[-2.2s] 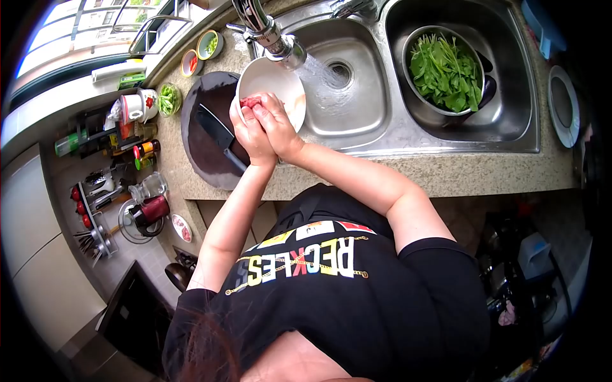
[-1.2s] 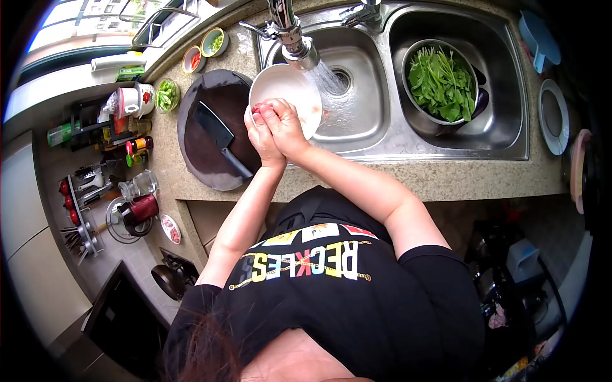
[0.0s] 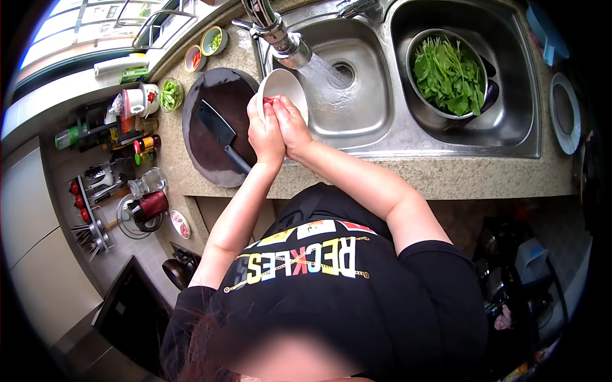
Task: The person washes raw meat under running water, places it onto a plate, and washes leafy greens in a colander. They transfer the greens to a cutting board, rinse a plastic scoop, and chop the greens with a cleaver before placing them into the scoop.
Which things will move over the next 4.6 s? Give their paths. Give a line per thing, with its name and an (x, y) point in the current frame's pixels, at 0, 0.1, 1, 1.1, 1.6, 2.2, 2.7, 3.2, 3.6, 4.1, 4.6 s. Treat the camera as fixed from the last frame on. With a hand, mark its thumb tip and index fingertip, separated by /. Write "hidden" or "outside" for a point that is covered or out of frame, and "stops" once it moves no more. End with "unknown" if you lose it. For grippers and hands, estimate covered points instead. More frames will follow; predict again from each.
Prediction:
white shallow plate: (283, 101) (284, 102) (282, 107) (281, 109) (264, 122) (263, 117) (270, 112) (269, 106) (286, 118) (274, 106) (327, 78)
piece of raw red meat: (269, 103) (270, 103) (268, 127) (271, 128) (257, 140) (257, 134) (265, 129) (280, 130) (280, 129) (337, 131) (381, 151)
left hand: (267, 104)/(265, 97) (269, 103)/(266, 97) (246, 119)/(257, 107) (246, 120)/(258, 108) (232, 134)/(243, 122) (232, 129)/(242, 117) (242, 123)/(248, 110) (262, 121)/(259, 108) (254, 121)/(265, 110) (250, 109)/(252, 98) (291, 81)/(309, 75)
right hand: (275, 102)/(266, 105) (276, 102)/(267, 104) (274, 109)/(266, 98) (284, 104)/(277, 95) (309, 47)/(298, 48) (335, 108)/(341, 105) (270, 111)/(271, 104) (269, 106)/(266, 107) (277, 103)/(272, 108) (348, 103)/(333, 107) (402, 128)/(387, 129)

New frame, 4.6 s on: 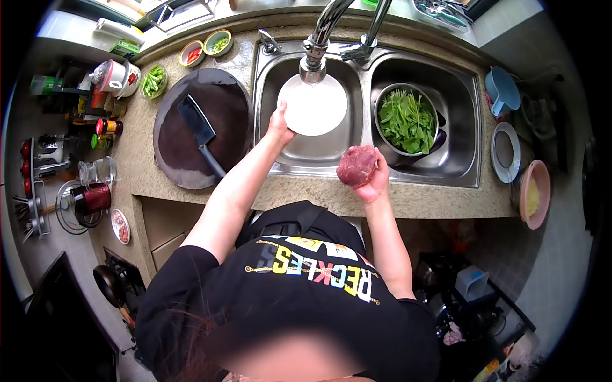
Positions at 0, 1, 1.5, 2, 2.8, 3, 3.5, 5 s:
white shallow plate: (313, 104) (314, 102) (329, 85) (305, 107) (311, 127) (313, 131) (307, 124) (307, 124)
piece of raw red meat: (357, 165) (361, 162) (361, 162) (361, 162) (362, 162) (361, 159) (358, 151) (298, 144)
left hand: (282, 99)/(296, 99) (289, 92)/(294, 87) (311, 73)/(309, 73) (290, 97)/(290, 88) (294, 122)/(294, 121) (294, 125)/(294, 124) (314, 121)/(307, 114) (302, 115)/(317, 116)

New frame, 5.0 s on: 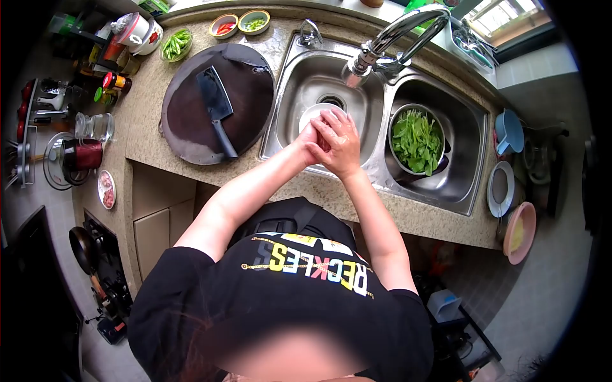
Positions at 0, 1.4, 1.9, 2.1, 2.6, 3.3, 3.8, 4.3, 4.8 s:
white shallow plate: (320, 118) (320, 118) (320, 118) (320, 118) (320, 118) (326, 122) (342, 108) (351, 113) (356, 115)
piece of raw red meat: (323, 139) (292, 138) (297, 136) (299, 136) (303, 134) (297, 135) (292, 139) (294, 143) (295, 147)
left hand: (332, 113)/(347, 117) (303, 123)/(310, 123) (303, 125)/(308, 125) (304, 126)/(308, 126) (302, 121)/(310, 121) (295, 121)/(303, 120) (289, 123)/(297, 123) (289, 126)/(297, 126) (290, 130)/(297, 130)
right hand: (308, 143)/(316, 122) (290, 131)/(294, 130) (290, 132)/(295, 130) (290, 133)/(295, 131) (305, 122)/(312, 102) (345, 129)/(348, 125) (368, 116)/(365, 103) (378, 124)/(376, 112) (381, 123)/(380, 112)

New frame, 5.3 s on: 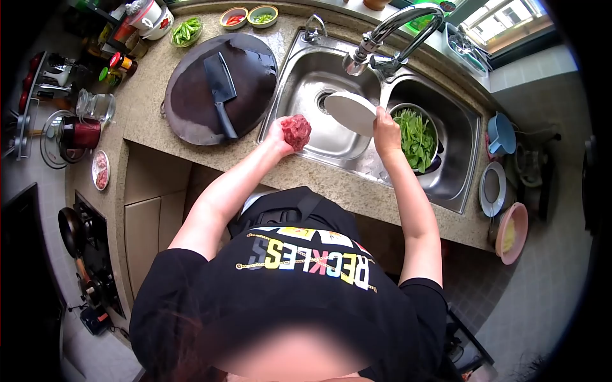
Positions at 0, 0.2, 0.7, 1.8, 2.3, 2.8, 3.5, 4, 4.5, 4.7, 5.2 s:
white shallow plate: (352, 113) (352, 113) (333, 131) (322, 126) (156, 85) (133, 88) stops
piece of raw red meat: (295, 132) (297, 132) (329, 123) (321, 125) (155, 85) (133, 88) stops
left hand: (292, 117)/(301, 117) (293, 116)/(302, 115) (332, 108)/(338, 111) (292, 131)/(295, 142) (145, 110)/(153, 113) (136, 103)/(141, 102) (136, 99)/(138, 99) (290, 85)/(292, 81) (346, 66)/(350, 71) (345, 74)/(348, 74) (300, 111)/(297, 105)
right hand: (376, 120)/(377, 111) (377, 118)/(378, 108) (354, 144)/(348, 137) (351, 143)/(343, 146) (315, 130)/(312, 128) (307, 128)/(306, 126) (377, 85)/(384, 83) (369, 70)/(375, 59) (353, 118)/(351, 113) (349, 102)/(342, 103) (320, 88)/(312, 92)

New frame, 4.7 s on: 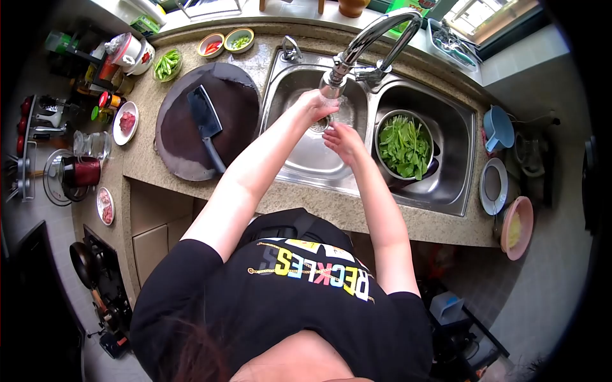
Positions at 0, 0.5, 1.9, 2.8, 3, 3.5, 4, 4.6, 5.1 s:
left hand: (328, 91)/(331, 90) (286, 137)/(284, 130) (322, 109)/(327, 112) (320, 108)/(326, 102) (306, 125)/(303, 117) (296, 139)/(295, 134) (336, 156)/(343, 139) (401, 149)/(400, 126) (398, 145)/(400, 122)
right hand: (334, 122)/(328, 123) (303, 110)/(297, 115) (312, 164)/(309, 148) (338, 127)/(335, 124) (340, 112)/(335, 110) (359, 77)/(355, 69) (392, 171)/(394, 166) (401, 147)/(425, 138) (415, 153)/(426, 139)

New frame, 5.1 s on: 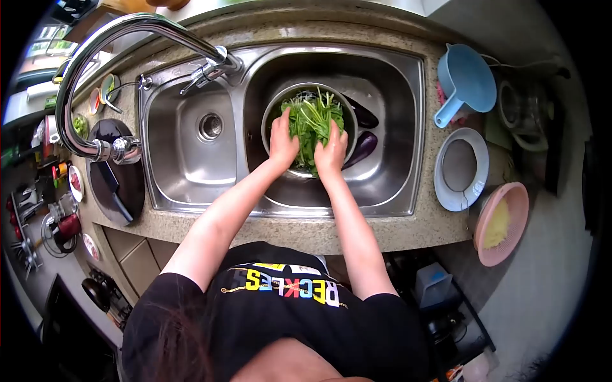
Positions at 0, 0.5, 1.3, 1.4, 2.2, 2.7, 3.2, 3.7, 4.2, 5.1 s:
bunch of leafy greens: (312, 126) (310, 124) (304, 121) (304, 120) (305, 129) (309, 129) (297, 129) (311, 129) stops
left hand: (294, 137)/(287, 108) (300, 140)/(287, 108) (307, 149)/(302, 124) (306, 146)/(303, 122) (301, 129)/(281, 112) (296, 126)/(287, 108) (310, 133)/(311, 123) (303, 132)/(279, 109) (295, 139)/(291, 112) (306, 127)/(279, 108)
right hand: (321, 142)/(333, 120) (307, 131)/(335, 105) (309, 141)/(319, 119) (309, 140)/(319, 119) (321, 94)/(320, 94) (333, 102)/(329, 95) (329, 115)/(334, 105) (318, 124)/(343, 111) (314, 133)/(335, 113) (313, 119)/(336, 104)

